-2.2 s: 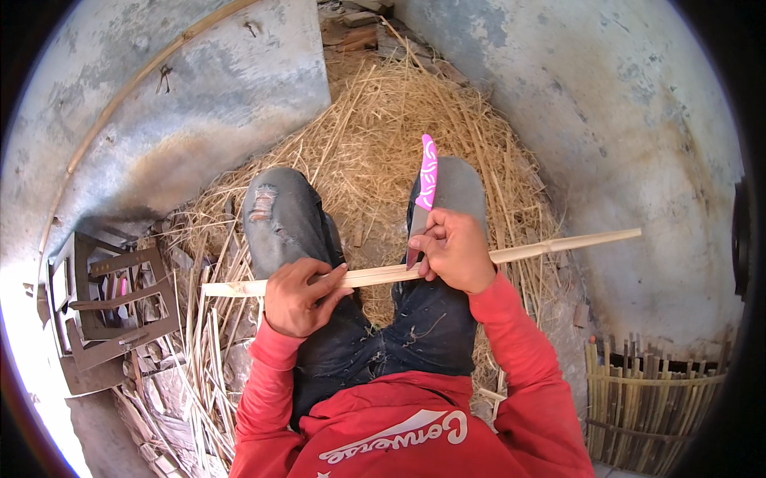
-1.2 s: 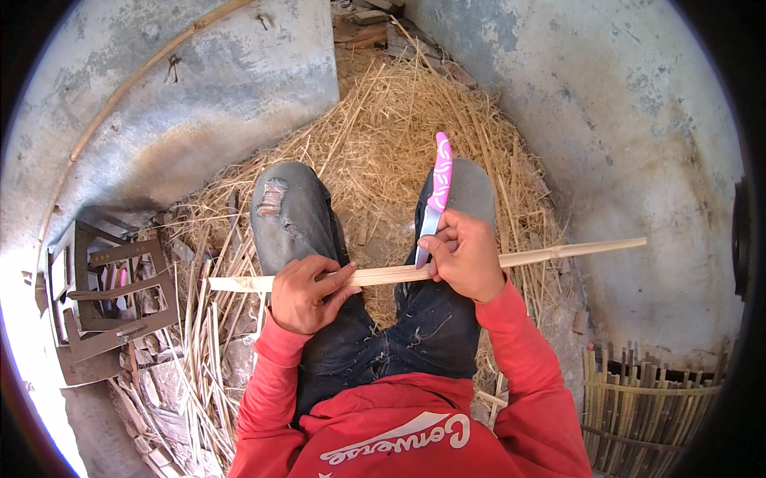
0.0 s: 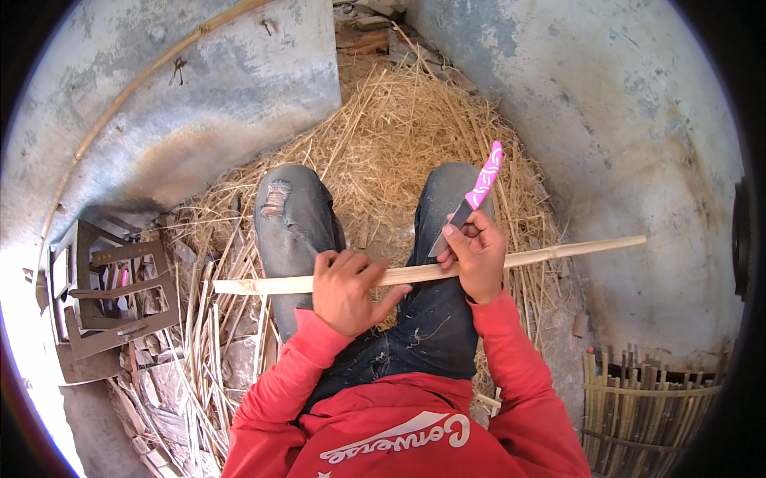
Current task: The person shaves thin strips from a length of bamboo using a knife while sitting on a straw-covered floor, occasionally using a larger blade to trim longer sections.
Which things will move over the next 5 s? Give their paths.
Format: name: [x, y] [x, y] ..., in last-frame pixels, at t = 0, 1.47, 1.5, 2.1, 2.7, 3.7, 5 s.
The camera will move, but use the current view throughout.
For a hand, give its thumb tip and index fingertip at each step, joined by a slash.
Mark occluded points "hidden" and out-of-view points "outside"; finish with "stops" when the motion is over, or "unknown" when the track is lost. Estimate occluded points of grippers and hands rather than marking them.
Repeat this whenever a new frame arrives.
long flat bamboo strip: [416, 274] [422, 267] [422, 267] [417, 269] [421, 268] [416, 291] [433, 278]
knife with pink patterned handle: [470, 203] [473, 206] [473, 205] [472, 206] [468, 208] [504, 226] [515, 276]
left hand: [403, 284]/[386, 267] [398, 259]/[391, 256] [396, 257]/[389, 255] [361, 250]/[354, 249] [397, 264]/[383, 268] [382, 300]/[374, 281] [424, 288]/[427, 271]
right hand: [448, 228]/[451, 223] [448, 230]/[450, 225] [447, 230]/[450, 226] [447, 233]/[448, 231] [442, 233]/[445, 232] [502, 236]/[484, 244] [486, 272]/[491, 263]

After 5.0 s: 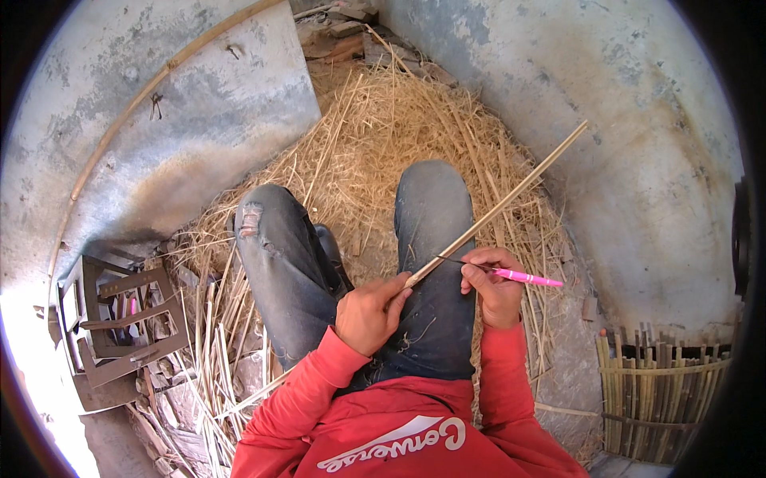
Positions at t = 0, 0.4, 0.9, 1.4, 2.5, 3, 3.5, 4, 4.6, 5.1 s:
long flat bamboo strip: [414, 281] [409, 271] [408, 270] [408, 272] [402, 277] [402, 274] [402, 273] [392, 288] [370, 302] [369, 302]
knife with pink patterned handle: [498, 271] [494, 271] [484, 261] [447, 272] [431, 283] [459, 263] [434, 282] [505, 214] [519, 204] [542, 189]
left hand: [406, 293]/[407, 275] [396, 287]/[399, 269] [396, 287]/[401, 269] [397, 288]/[401, 269] [395, 288]/[398, 272] [396, 288]/[392, 275] [397, 288]/[390, 278] [381, 309]/[375, 303] [337, 339]/[332, 332] [323, 347]/[317, 340]
right hand: [466, 270]/[472, 261] [462, 280]/[474, 236] [493, 278]/[479, 236] [468, 291]/[463, 287] [427, 296]/[442, 304] [458, 269]/[469, 285] [431, 293]/[448, 298] [502, 219]/[506, 231] [513, 207]/[516, 220] [541, 191]/[543, 210]

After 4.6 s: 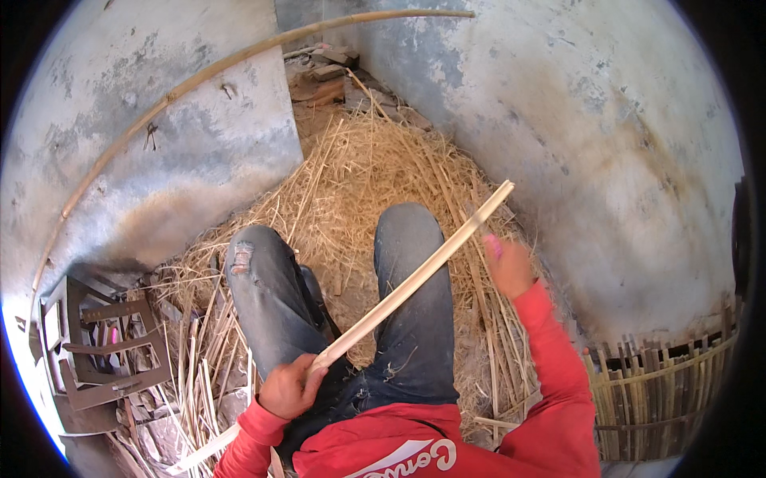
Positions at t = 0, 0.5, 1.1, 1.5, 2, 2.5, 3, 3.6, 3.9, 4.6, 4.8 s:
long flat bamboo strip: [354, 335] [353, 335] [352, 334] [369, 317] stops
knife with pink patterned handle: [490, 238] [511, 222] [530, 211] [502, 212] [467, 242] [500, 242] [492, 252] [487, 256] [479, 262] [476, 267] [460, 289]
left hand: [325, 369]/[320, 363] [311, 378]/[305, 372] [317, 374]/[312, 369] [342, 350]/[339, 350] [344, 348]/[338, 349] [343, 345]/[338, 350] [338, 346]/[340, 347] [340, 347]/[335, 351] stops
right hand: [484, 240]/[488, 253] [510, 224]/[513, 241] [531, 214]/[524, 238] [510, 210]/[502, 231] [472, 242]/[468, 265] [504, 242]/[502, 222] [492, 262]/[489, 245] [489, 264]/[485, 247] [483, 267]/[479, 251] [475, 276]/[474, 256] [460, 291]/[456, 272]

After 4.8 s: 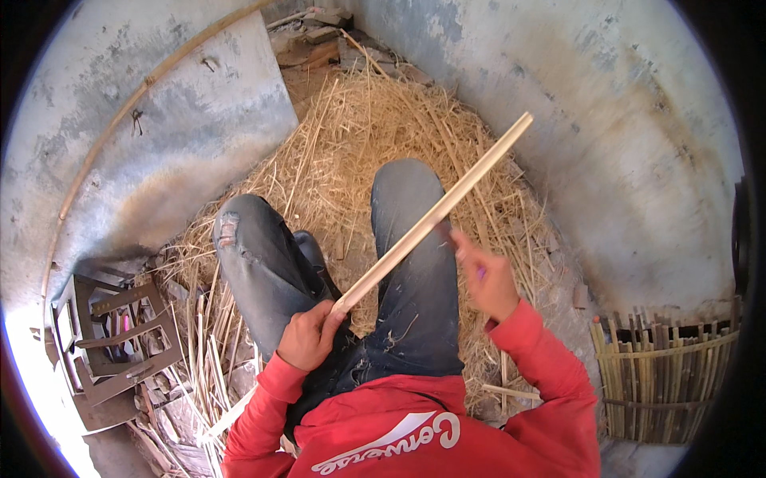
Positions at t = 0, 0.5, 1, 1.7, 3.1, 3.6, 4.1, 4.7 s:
long flat bamboo strip: [371, 278] [369, 282] [379, 269] [381, 264] [383, 262] [380, 263] [375, 267] [375, 269]
knife with pink patterned handle: [464, 252] [447, 270] [432, 277] [427, 281] [444, 258] [447, 251] [504, 235] [458, 270]
left hand: [341, 313]/[338, 318] [349, 304]/[348, 313] [365, 289]/[361, 295] [372, 281]/[368, 286] [368, 279]/[366, 289] [368, 280]/[364, 286] [361, 289]/[359, 294] [361, 288]/[358, 295]
right hand: [464, 255]/[460, 233] [456, 263]/[450, 245] [441, 276]/[432, 254] [439, 284]/[426, 260] [452, 281]/[443, 256] [457, 272]/[444, 249] [503, 242]/[506, 220] [444, 272]/[465, 288]

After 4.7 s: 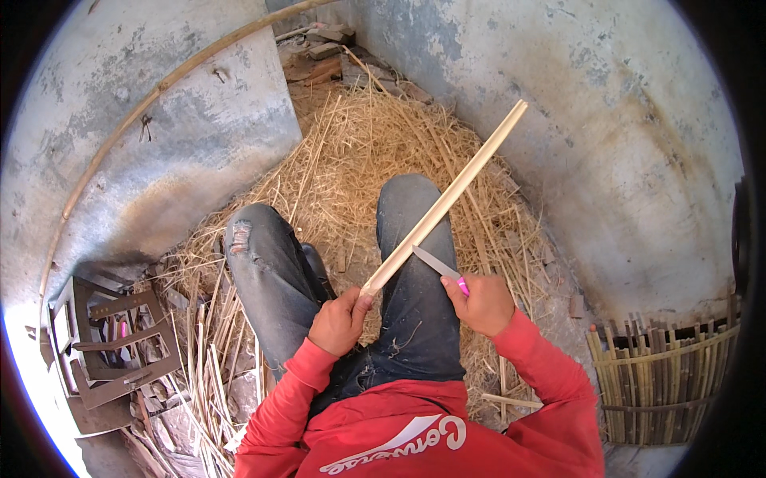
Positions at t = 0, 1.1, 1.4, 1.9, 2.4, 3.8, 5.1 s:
long flat bamboo strip: [379, 278] [360, 303] [358, 302] [352, 308] [346, 311] [366, 272] [367, 278]
knife with pink patterned handle: [458, 278] [485, 238] [454, 280] [478, 235] [487, 218] [457, 205] [489, 220]
left hand: [366, 297]/[362, 304] [344, 326]/[337, 333] [337, 332]/[329, 342] [327, 346]/[320, 357] [316, 353]/[310, 367] [385, 272]/[372, 253] [388, 263]/[373, 268]
right hand: [446, 281]/[465, 296] [475, 238]/[488, 257] [443, 281]/[463, 294] [464, 235]/[478, 253] [478, 222]/[489, 242] [434, 206]/[456, 224] [479, 218]/[493, 235]

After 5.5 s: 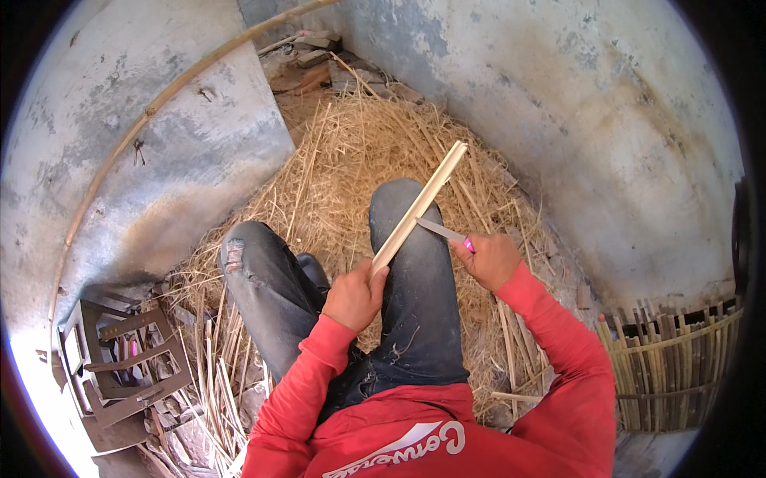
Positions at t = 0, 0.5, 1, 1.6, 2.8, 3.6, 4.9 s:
long flat bamboo strip: [364, 283] [357, 294] [357, 292] [353, 300] [328, 329] [319, 279] [308, 281]
knife with pink patterned handle: [464, 240] [522, 190] [464, 257] [492, 220] [444, 181] [394, 134] [386, 215]
left hand: [385, 270]/[371, 276] [379, 276]/[366, 282] [374, 283]/[361, 290] [364, 294]/[354, 300] [332, 338]/[325, 344] [346, 255]/[348, 243] [327, 212]/[332, 192]
right hand: [452, 245]/[473, 251] [514, 191]/[523, 211] [455, 264]/[470, 272] [482, 228]/[492, 236] [420, 201]/[435, 203] [366, 160]/[383, 172] [374, 222]/[398, 225]

